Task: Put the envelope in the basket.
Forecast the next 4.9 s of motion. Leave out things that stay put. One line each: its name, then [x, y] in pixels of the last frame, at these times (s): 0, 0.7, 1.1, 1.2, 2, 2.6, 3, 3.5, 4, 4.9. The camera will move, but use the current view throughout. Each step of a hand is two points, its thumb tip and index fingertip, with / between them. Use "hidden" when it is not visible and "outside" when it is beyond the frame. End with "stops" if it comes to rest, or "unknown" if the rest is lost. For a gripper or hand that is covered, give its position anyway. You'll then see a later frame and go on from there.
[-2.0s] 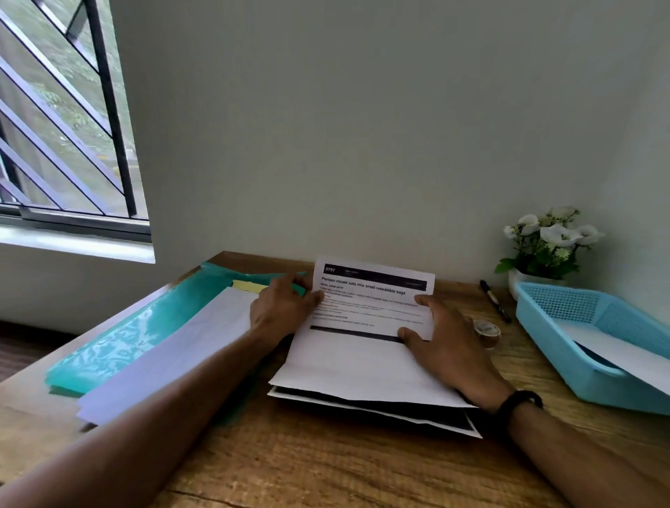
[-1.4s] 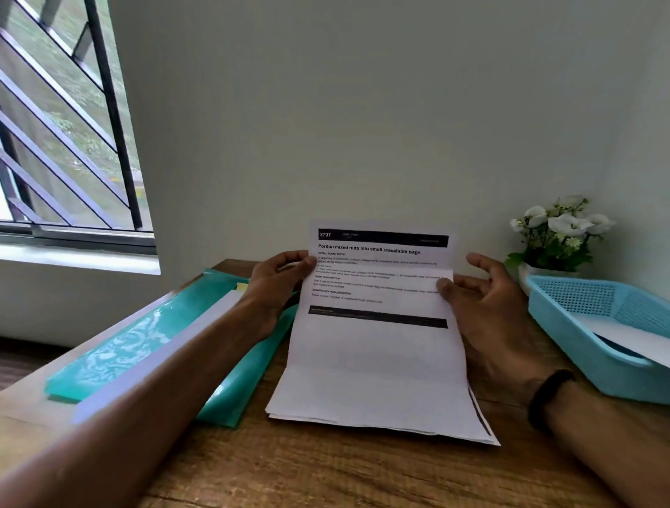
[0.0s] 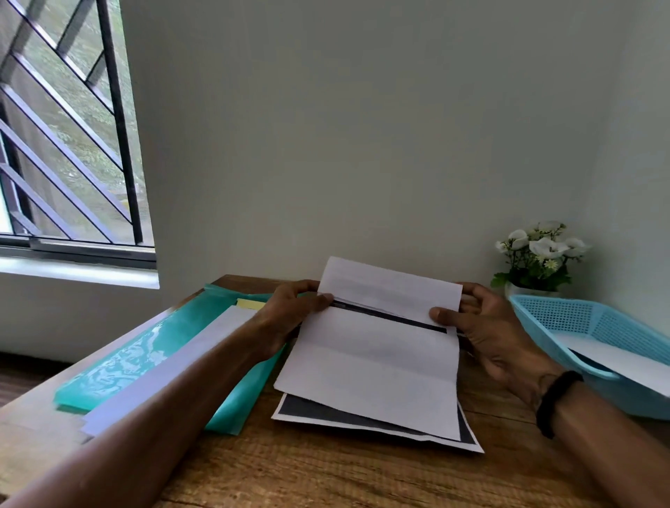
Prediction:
white printed sheet with thin black bars: [379, 340] [376, 323] [375, 310] [372, 302] [377, 304] [379, 315] [381, 325] [379, 344] [384, 334] [400, 287]
long white envelope with yellow flap: [173, 364] [173, 364] [173, 364] [173, 364] [173, 364] [173, 364] [173, 364] [211, 369] [183, 348] [238, 337]
left hand: [331, 297]/[334, 295] [330, 284]/[329, 280] [329, 296]/[320, 266] [330, 296]/[322, 267] [326, 275]/[330, 285] [339, 301]/[330, 272] [299, 279]/[297, 280] [279, 331]/[237, 305] [251, 267]/[249, 268] [297, 253]/[287, 287]
right hand: [429, 313]/[441, 288] [439, 320]/[430, 300] [425, 307]/[430, 287] [424, 313]/[433, 287] [434, 313]/[431, 303] [417, 316]/[424, 290] [422, 323]/[423, 305] [415, 335]/[413, 313] [422, 323]/[419, 310] [437, 296]/[442, 287]

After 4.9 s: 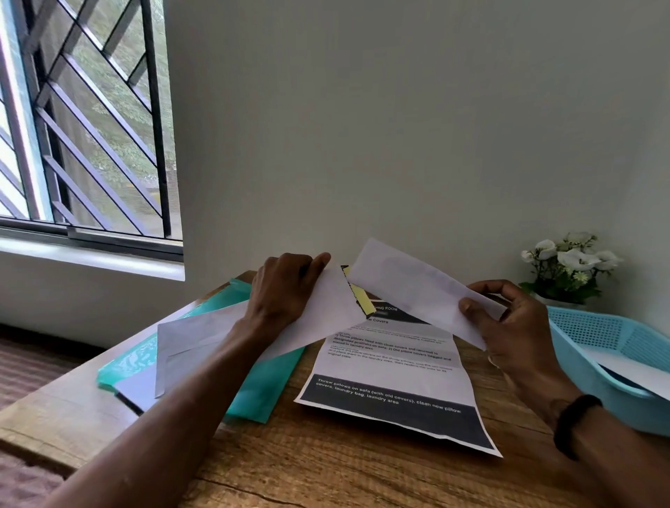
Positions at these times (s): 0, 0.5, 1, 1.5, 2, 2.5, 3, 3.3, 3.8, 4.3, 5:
white printed sheet with thin black bars: [424, 291] [407, 316] [405, 344] [399, 362] [386, 345] hidden hidden hidden hidden hidden hidden
long white envelope with yellow flap: [277, 330] [268, 336] [250, 327] [272, 338] [263, 330] [267, 327] [278, 329] [287, 322] [386, 398] [388, 415] [397, 417]
left hand: [324, 253]/[312, 285] [309, 250]/[300, 269] [340, 263]/[326, 275] [364, 274]/[351, 284] [350, 261]/[337, 271] [354, 258]/[341, 269] [365, 256]/[355, 270] [385, 258]/[368, 268] [407, 303]/[399, 301] [416, 314]/[400, 321] [392, 308]/[395, 311]
right hand: [461, 302]/[467, 293] [441, 319]/[447, 308] [424, 339]/[427, 324] [399, 354]/[405, 325] [402, 341]/[407, 331] [374, 352]/[373, 327] [379, 359]/[368, 332] [378, 362]/[368, 334] [428, 319]/[432, 306] [433, 324]/[427, 318] [436, 314]/[439, 306]

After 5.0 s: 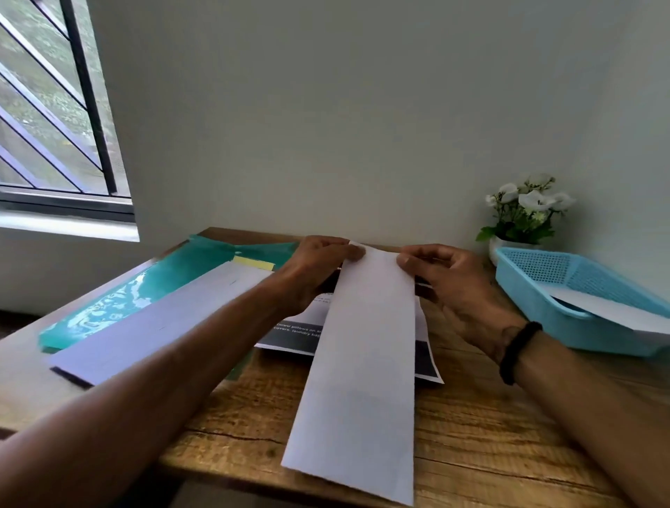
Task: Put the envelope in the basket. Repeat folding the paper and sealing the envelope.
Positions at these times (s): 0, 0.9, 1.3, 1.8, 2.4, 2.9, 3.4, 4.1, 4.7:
long white envelope with yellow flap: [364, 354] [373, 331] stops
small roll of stamp stickers: hidden [462, 296] [424, 271] [392, 252] [388, 261] [387, 262] [391, 267] hidden hidden
small pink stamp sticker: hidden hidden hidden hidden hidden [380, 252] [373, 245] [374, 267] [383, 274]
left hand: [359, 254]/[362, 257] [382, 310]/[372, 284] [385, 283]/[380, 256] [387, 258]/[382, 232] [375, 251]/[373, 250] [372, 243]/[372, 242] [362, 241]/[366, 243] [376, 265]/[364, 231] [356, 251]/[329, 220]
right hand: [403, 257]/[406, 250] [455, 273]/[453, 260] [418, 275]/[424, 259] [398, 273]/[397, 245] [391, 276]/[392, 250] [394, 263]/[396, 265] [396, 265]/[402, 271] [400, 264]/[413, 229] [394, 277]/[404, 255]

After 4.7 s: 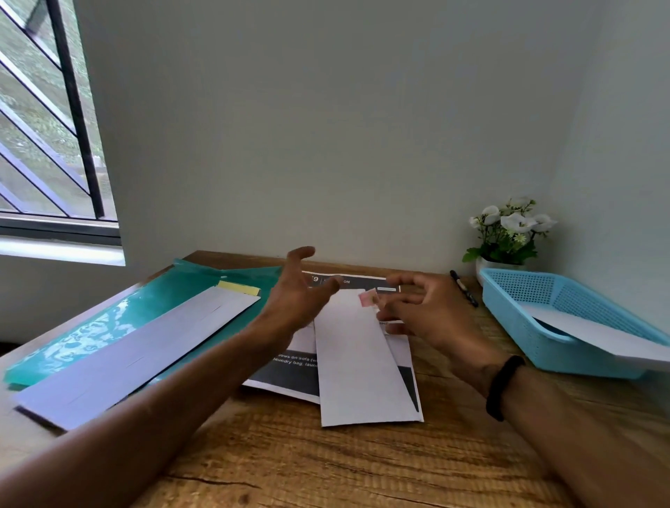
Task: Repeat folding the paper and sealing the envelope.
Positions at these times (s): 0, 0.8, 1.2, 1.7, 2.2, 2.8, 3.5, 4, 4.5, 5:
long white envelope with yellow flap: [356, 353] [369, 301] [354, 242] [334, 224] [333, 222] [336, 213] [340, 208] [329, 216] [317, 256] [297, 217]
small pink stamp sticker: [367, 299] [416, 257] [431, 234] [370, 289] [369, 292] [366, 294] [369, 291] [367, 290] [385, 300] [384, 268]
left hand: [341, 275]/[314, 244] [358, 266]/[355, 274] [360, 294]/[364, 285] [347, 274]/[347, 268] [362, 289]/[354, 272] [365, 293]/[349, 272] [362, 290]/[348, 270] [362, 305]/[345, 274] [288, 234]/[291, 232] [282, 215]/[287, 216]
right hand: [378, 302]/[388, 279] [397, 275]/[445, 242] [426, 241]/[476, 225] [370, 286]/[404, 260] [373, 284]/[403, 263] [370, 287]/[393, 268] [380, 289]/[390, 273] [381, 298]/[391, 271] [398, 299]/[401, 272] [411, 247]/[410, 224]

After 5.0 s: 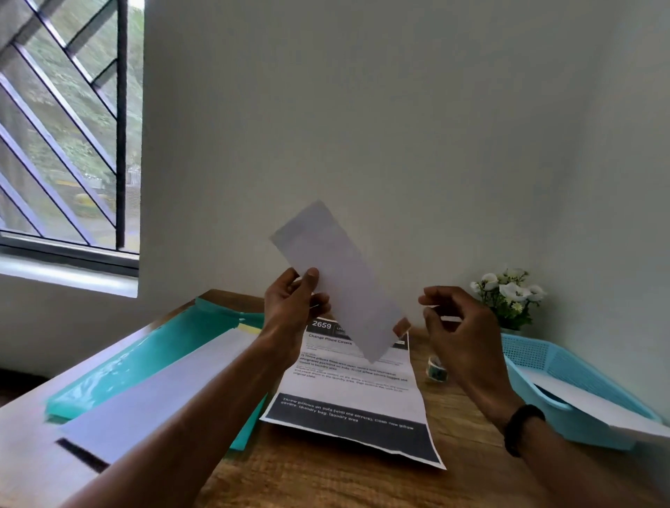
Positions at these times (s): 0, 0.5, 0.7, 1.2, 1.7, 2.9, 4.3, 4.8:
long white envelope with yellow flap: [338, 279] [354, 276] [359, 267] [345, 261] [362, 265] [609, 358] [589, 396] [589, 396]
small pink stamp sticker: [402, 327] [371, 335] hidden hidden hidden [581, 319] hidden hidden
left hand: [314, 270]/[318, 272] [337, 265]/[339, 263] [335, 270]/[341, 263] [365, 302]/[364, 271] [367, 312]/[370, 273] [655, 429]/[656, 415] [353, 342]/[332, 338] [338, 326]/[309, 313]
right hand: [427, 310]/[427, 289] [385, 253]/[376, 206] [387, 251]/[378, 232] [414, 307]/[405, 280] [460, 326]/[452, 303] outside [409, 383]/[415, 382] [405, 377]/[402, 356]

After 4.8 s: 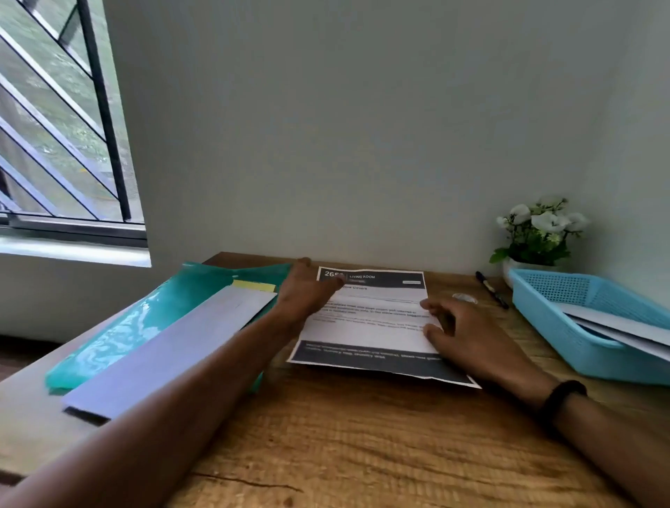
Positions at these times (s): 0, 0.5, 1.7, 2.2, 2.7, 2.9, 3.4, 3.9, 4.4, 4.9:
printed sheet numbered 2659 with wide dark bands: [373, 320] [389, 315] [417, 353] [396, 339] [407, 332] [406, 327] [398, 314] [400, 305] [399, 292] [395, 284]
left hand: [347, 276]/[317, 266] [330, 275]/[335, 265] [333, 277]/[356, 279] [337, 261]/[345, 267] [356, 288]/[353, 275] [353, 288]/[351, 280] [334, 247]/[350, 274] [348, 282]/[342, 262] [347, 280]/[346, 277] [327, 243]/[341, 272]
right hand: [424, 324]/[419, 302] [450, 281]/[464, 256] [477, 295]/[457, 284] [447, 296]/[457, 266] [458, 293]/[467, 272] [459, 292]/[467, 272] [453, 298]/[455, 287] [475, 282]/[462, 271] [453, 297]/[462, 273] [457, 297]/[456, 285]

